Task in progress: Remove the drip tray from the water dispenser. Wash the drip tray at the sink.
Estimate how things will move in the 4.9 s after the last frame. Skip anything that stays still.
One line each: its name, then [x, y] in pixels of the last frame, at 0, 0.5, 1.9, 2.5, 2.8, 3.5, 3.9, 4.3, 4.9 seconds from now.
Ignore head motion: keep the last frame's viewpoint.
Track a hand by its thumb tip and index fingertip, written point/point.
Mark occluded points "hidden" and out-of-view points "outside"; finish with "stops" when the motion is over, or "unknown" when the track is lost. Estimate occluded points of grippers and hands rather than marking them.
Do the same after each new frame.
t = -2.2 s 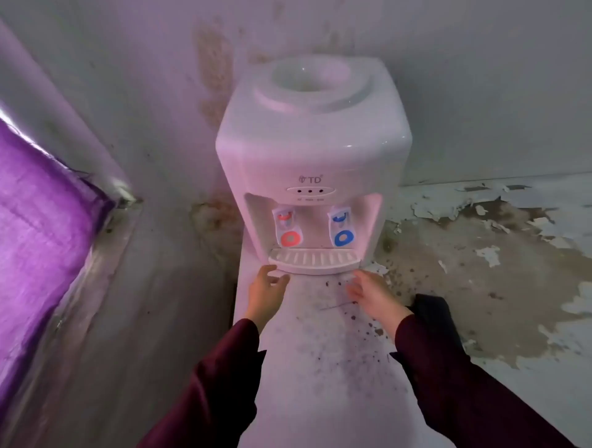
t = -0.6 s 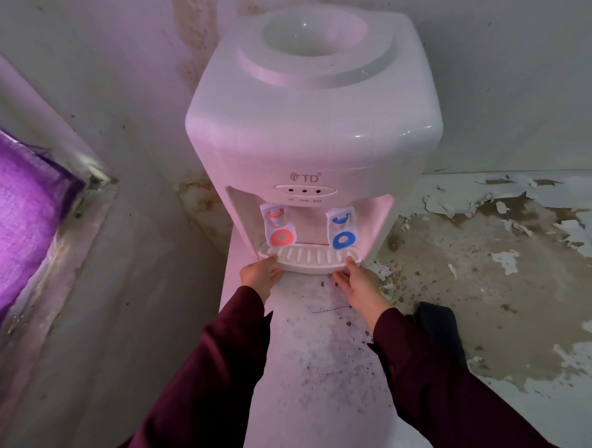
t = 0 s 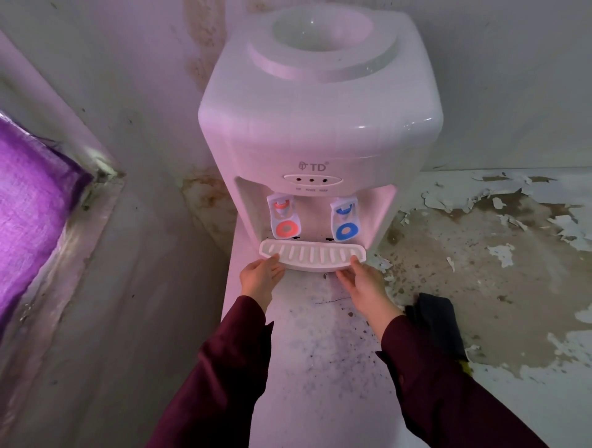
white slotted drip tray: [313, 255] [287, 286] hidden hidden hidden hidden hidden hidden hidden
left hand: [281, 257]/[276, 261] [248, 298]/[236, 297] unknown
right hand: [349, 258]/[345, 258] [331, 281]/[333, 274] outside unknown

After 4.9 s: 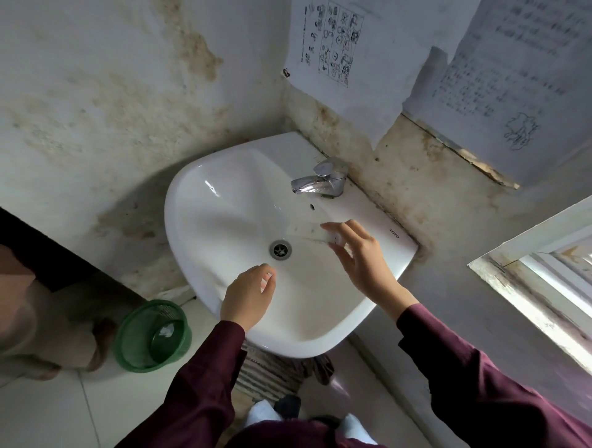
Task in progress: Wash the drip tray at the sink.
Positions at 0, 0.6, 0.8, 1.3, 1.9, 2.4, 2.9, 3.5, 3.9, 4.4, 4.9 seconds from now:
white slotted drip tray: [310, 234] [294, 235] [273, 219] [257, 206] [251, 205] [273, 209] [309, 237] [304, 247] [300, 234] [292, 238] [283, 214]
left hand: [270, 276]/[274, 276] [293, 226]/[296, 235] [283, 217]/[285, 220] [271, 203]/[263, 212] [263, 199]/[257, 210] [280, 206]/[280, 213] [306, 215]/[298, 208] [298, 219]/[292, 212] [291, 207]/[290, 207] [281, 212]/[278, 209] [273, 192]/[264, 197]
right hand: [331, 239]/[325, 223] [316, 244]/[327, 239] [307, 227]/[314, 218] [334, 157]/[326, 159] [292, 199]/[288, 197] [299, 223]/[295, 226] [318, 264]/[316, 259] [307, 272]/[310, 275] [313, 259]/[313, 252] [304, 269]/[304, 261] [286, 234]/[295, 213]

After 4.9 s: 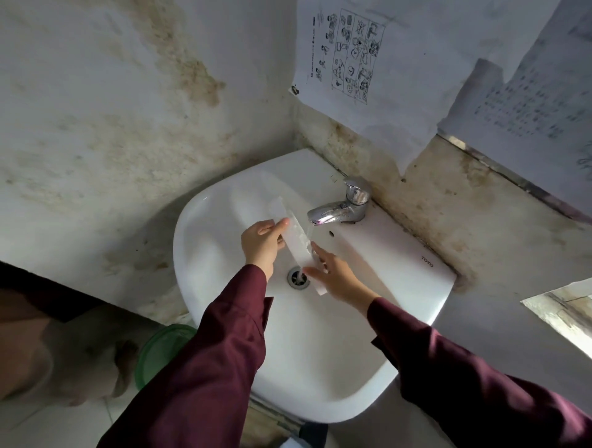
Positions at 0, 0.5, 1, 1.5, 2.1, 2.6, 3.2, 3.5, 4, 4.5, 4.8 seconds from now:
white slotted drip tray: [300, 246] [312, 246] [314, 267] [303, 254] [287, 247] [293, 231] [319, 261] [308, 243] [307, 245] [319, 227] [313, 281]
left hand: [288, 223]/[278, 230] [302, 240]/[302, 241] [302, 259]/[301, 256] [295, 250]/[291, 245] [282, 242]/[276, 238] [292, 242]/[286, 233] [316, 275]/[313, 261] [289, 254]/[285, 246] [287, 254]/[280, 243] [281, 232]/[277, 213] [286, 290]/[281, 271]
right hand: [304, 269]/[312, 242] [318, 270]/[319, 251] [312, 228]/[305, 230] [345, 212]/[338, 211] [350, 238]/[344, 198] [356, 217]/[338, 209] [331, 254]/[340, 240] [329, 238]/[345, 230] [327, 242]/[340, 234] [337, 244]/[365, 235] [329, 300]/[352, 290]

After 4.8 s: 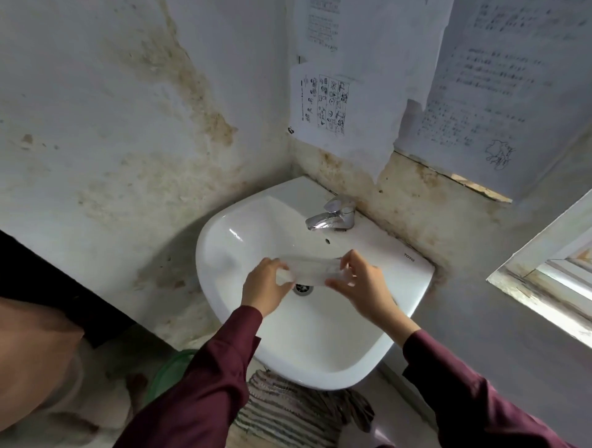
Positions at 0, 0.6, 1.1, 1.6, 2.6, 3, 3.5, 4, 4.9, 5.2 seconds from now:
white slotted drip tray: [313, 271] [313, 260] [323, 255] [323, 255] [331, 260] [312, 247] [316, 268] [446, 330] hidden hidden
left hand: [292, 282]/[287, 268] [283, 254]/[283, 262] [291, 257]/[284, 264] [299, 260]/[290, 236] [295, 244]/[293, 244] [264, 232]/[265, 226] [267, 264]/[274, 254] [423, 334]/[439, 307] unknown
right hand: [326, 282]/[343, 271] [327, 275]/[338, 266] [327, 275]/[341, 271] [367, 248]/[356, 264] [303, 281]/[304, 246] [358, 253]/[352, 253] [350, 270]/[351, 257] [484, 322]/[474, 312] unknown

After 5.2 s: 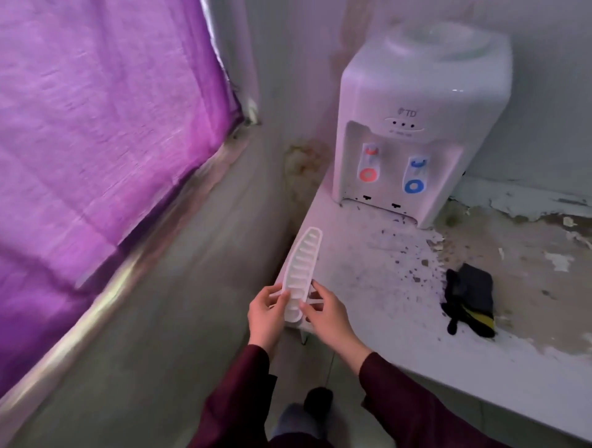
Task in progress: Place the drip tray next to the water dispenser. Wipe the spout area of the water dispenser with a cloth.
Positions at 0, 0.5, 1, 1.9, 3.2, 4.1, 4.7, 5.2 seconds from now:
white slotted drip tray: [302, 273] [302, 249] [302, 244] [307, 249] stops
dark gray and yellow cloth: [471, 299] [471, 299] [471, 299] [453, 270] [423, 214] [354, 188] [351, 203] [350, 205]
left hand: [289, 292]/[288, 287] [289, 260]/[291, 259] [298, 253]/[296, 241] [438, 254]/[428, 250] [348, 174]/[346, 163] [350, 171]/[347, 155] stops
right hand: [301, 300]/[308, 276] [298, 268]/[302, 252] [331, 263]/[332, 256] [452, 260]/[448, 254] [434, 206]/[438, 210] [345, 202]/[355, 179] [356, 214]/[354, 209] [352, 205]/[352, 193]

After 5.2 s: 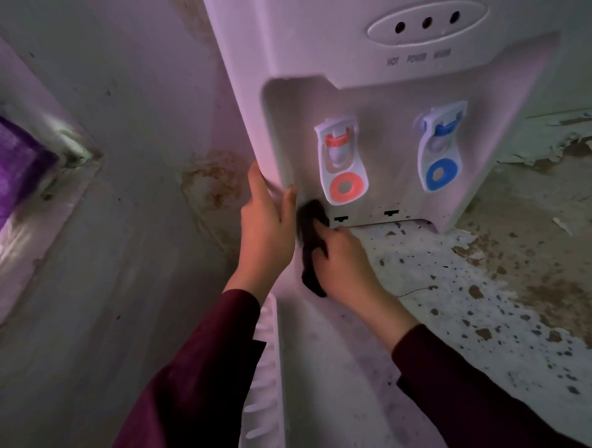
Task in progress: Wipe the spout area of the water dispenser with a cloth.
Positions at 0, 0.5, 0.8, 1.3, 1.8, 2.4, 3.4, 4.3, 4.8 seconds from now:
dark gray and yellow cloth: [313, 242] [375, 237] [309, 231] [362, 246] [337, 271] [388, 222] [452, 233] [425, 235] [449, 231]
left hand: [291, 184]/[271, 161] [290, 184]/[273, 167] [289, 186]/[271, 168] [290, 184]/[276, 175] [308, 225]/[279, 203] [392, 217]/[351, 203] [454, 212]/[440, 211] [415, 213]/[404, 223] [447, 209]/[444, 208]
right hand: [317, 242]/[306, 218] [373, 227]/[385, 201] [311, 249]/[310, 212] [374, 231]/[363, 230] [336, 251]/[330, 244] [499, 171]/[543, 135] [467, 173]/[495, 128] stops

